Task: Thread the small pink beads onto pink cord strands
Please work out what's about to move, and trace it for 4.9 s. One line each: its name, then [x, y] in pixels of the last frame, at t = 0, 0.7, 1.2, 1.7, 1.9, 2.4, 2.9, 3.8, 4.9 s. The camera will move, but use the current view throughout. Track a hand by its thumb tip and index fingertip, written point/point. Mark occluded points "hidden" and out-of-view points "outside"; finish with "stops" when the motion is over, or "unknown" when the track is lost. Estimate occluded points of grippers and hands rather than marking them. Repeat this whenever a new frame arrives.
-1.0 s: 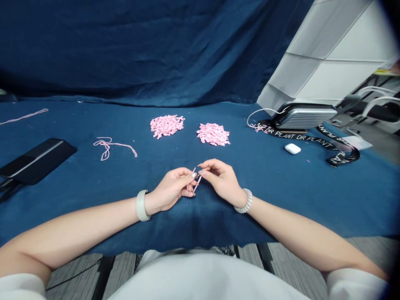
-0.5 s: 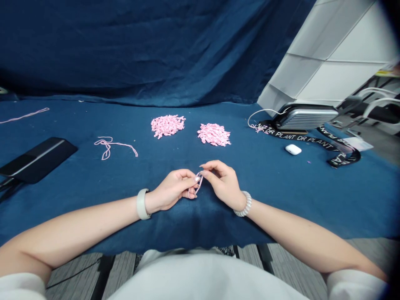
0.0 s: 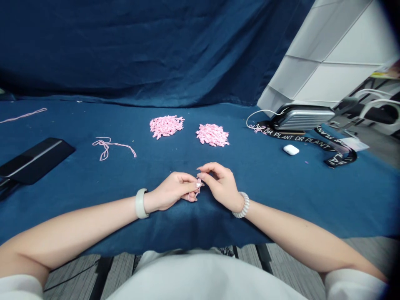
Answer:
right hand: [201, 174]/[198, 173] [200, 174]/[194, 177] [197, 173]/[200, 181] [198, 171]/[201, 179] [198, 169]/[199, 176] [196, 174]/[202, 183] [198, 171]/[202, 180] [196, 180]/[190, 179] [197, 175]/[200, 181]

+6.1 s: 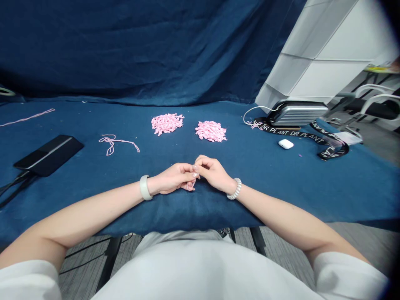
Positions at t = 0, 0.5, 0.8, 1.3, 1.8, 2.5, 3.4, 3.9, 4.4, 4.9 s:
pink cord strand: [194, 175] [193, 174] [197, 166] [197, 164] [194, 170] [191, 164] [194, 167] [194, 172] stops
left hand: [199, 176]/[196, 179] [198, 173]/[197, 176] [196, 171]/[195, 173] [192, 172]/[194, 175] [193, 174]/[194, 177] [190, 161]/[190, 164] [195, 166]/[192, 169] [199, 177]/[195, 177] stops
right hand: [192, 168]/[197, 174] [195, 163]/[198, 171] [200, 156]/[201, 163] [201, 153]/[202, 161] [192, 164]/[196, 171] [194, 160]/[197, 166] [196, 161]/[197, 167] [193, 169]/[193, 174] [194, 160]/[196, 170] [193, 166]/[197, 177]

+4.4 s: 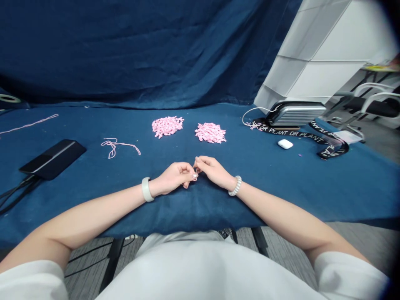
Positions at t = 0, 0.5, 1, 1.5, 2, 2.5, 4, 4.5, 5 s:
left hand: [198, 176]/[193, 177] [199, 177]/[195, 177] [199, 176]/[196, 177] [196, 170]/[193, 172] [194, 166]/[190, 168] [194, 165]/[188, 167] [197, 171]/[193, 173] [191, 164]/[189, 167] [189, 164]/[188, 164]
right hand: [194, 161]/[197, 171] [193, 167]/[198, 178] [193, 169]/[198, 179] [194, 165]/[196, 172] [196, 163]/[197, 168] [196, 170]/[195, 170] stops

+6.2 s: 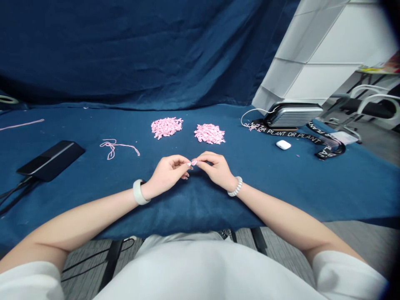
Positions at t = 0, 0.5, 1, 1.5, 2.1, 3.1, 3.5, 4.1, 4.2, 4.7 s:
right hand: [196, 163]/[192, 164] [195, 165]/[191, 165] [194, 166]/[190, 165] [195, 167]/[192, 167] [195, 168]/[194, 168] [195, 169]/[194, 169] stops

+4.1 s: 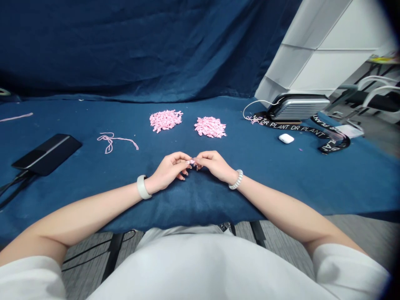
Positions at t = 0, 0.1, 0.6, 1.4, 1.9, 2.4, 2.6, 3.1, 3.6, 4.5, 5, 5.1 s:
pink cord strand: [191, 162] [191, 162] [191, 161] [190, 163] [151, 126] hidden hidden hidden hidden hidden hidden hidden
pink cord strand: [119, 139] [119, 139] [119, 139] [119, 139] [119, 139] [129, 141] [130, 142] [121, 124] [117, 121] [107, 125] [149, 145] [157, 148]
left hand: [191, 163]/[191, 163] [191, 163]/[191, 164] [192, 162]/[189, 166] [191, 164]/[187, 168] [158, 127]/[152, 119] [129, 142]/[132, 138] [129, 141]/[130, 141] [128, 112]/[126, 110] [122, 98]/[126, 96] [102, 88]/[96, 83] unknown
right hand: [194, 160]/[195, 166] [194, 159]/[195, 166] [194, 156]/[195, 165] [192, 161]/[192, 166] [191, 162]/[189, 157] [191, 167]/[188, 164] [191, 167]/[188, 166] [191, 168]/[188, 168] [191, 168]/[188, 168] [191, 169]/[188, 170] [192, 166]/[187, 160] [193, 164]/[189, 153]

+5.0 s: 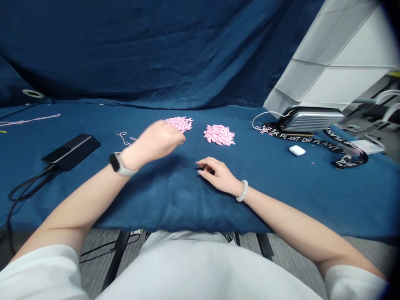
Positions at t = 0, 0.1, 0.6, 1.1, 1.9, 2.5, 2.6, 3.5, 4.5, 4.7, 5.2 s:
pink cord strand: [167, 149] [174, 152] [204, 169] [212, 157] [204, 154] [209, 157] [210, 156] [212, 154] [204, 174] stops
right hand: [201, 171]/[197, 165] [203, 169]/[199, 159] [202, 169]/[202, 176] [227, 149]/[226, 150] [215, 154]/[214, 151] [227, 145]/[228, 141] [230, 144]/[231, 139] [239, 139]/[243, 127] [210, 158]/[208, 154] [206, 160]/[207, 160] [214, 152]/[214, 161]

